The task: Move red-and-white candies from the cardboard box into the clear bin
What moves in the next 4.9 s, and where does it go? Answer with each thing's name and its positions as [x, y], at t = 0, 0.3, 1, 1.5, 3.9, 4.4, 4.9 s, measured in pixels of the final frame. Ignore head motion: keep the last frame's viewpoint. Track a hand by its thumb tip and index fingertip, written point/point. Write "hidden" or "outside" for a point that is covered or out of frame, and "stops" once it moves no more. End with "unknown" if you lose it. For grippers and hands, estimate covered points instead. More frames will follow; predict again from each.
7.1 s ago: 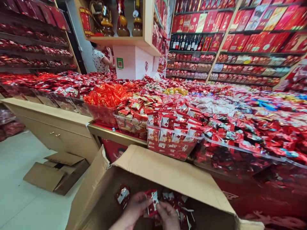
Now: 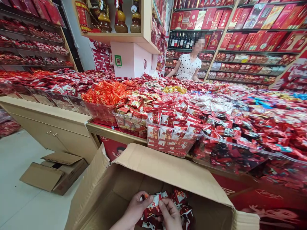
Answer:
red-and-white candy packet: [155, 203] [158, 203] [160, 205] [172, 195] [192, 106] [189, 110] hidden
red-and-white candy packet: hidden hidden [144, 222] [142, 209] hidden hidden [147, 206]
left hand: [153, 197]/[149, 202] [156, 198]/[155, 200] [154, 197]/[159, 198] [147, 190]/[152, 188] unknown
right hand: [160, 200]/[159, 201] [165, 199]/[163, 202] [168, 191]/[165, 197] [179, 188]/[178, 189] [198, 105]/[193, 102] [196, 108]/[195, 105] unknown

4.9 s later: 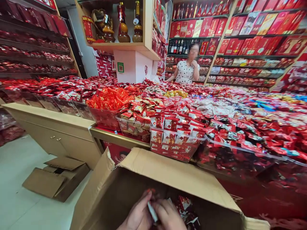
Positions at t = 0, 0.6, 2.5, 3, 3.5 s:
red-and-white candy packet: [153, 211] [167, 199] [198, 113] [195, 114] [198, 150]
left hand: [151, 194]/[153, 190] [159, 195]/[159, 200] unknown

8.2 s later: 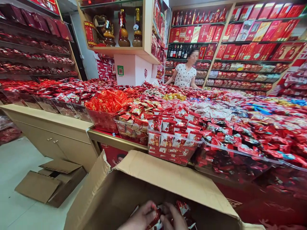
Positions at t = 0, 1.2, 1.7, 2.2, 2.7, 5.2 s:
red-and-white candy packet: [155, 219] [163, 213] [165, 214] [160, 209] [163, 208] hidden
left hand: [160, 210]/[157, 214] [161, 206]/[160, 203] [160, 203]/[160, 204] [161, 207]/[158, 201] [165, 216]/[163, 211] unknown
right hand: [163, 212]/[160, 206] [170, 204]/[168, 206] [173, 203]/[171, 204] [170, 206]/[169, 209] [165, 209]/[166, 211] unknown

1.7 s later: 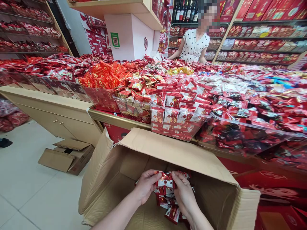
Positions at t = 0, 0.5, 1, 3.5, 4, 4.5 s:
left hand: [161, 173]/[161, 174] [162, 176]/[159, 171] [165, 182]/[163, 179] unknown
right hand: [173, 172]/[172, 174] [170, 175]/[169, 177] [166, 177]/[167, 178] unknown

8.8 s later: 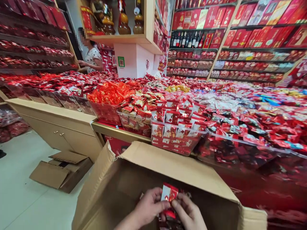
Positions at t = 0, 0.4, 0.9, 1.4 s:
red-and-white candy packet: [169, 194] [169, 199] [166, 197] [164, 199]
left hand: [171, 205]/[170, 200] [172, 207]/[170, 200] [161, 198]/[164, 190] [162, 194]/[162, 194]

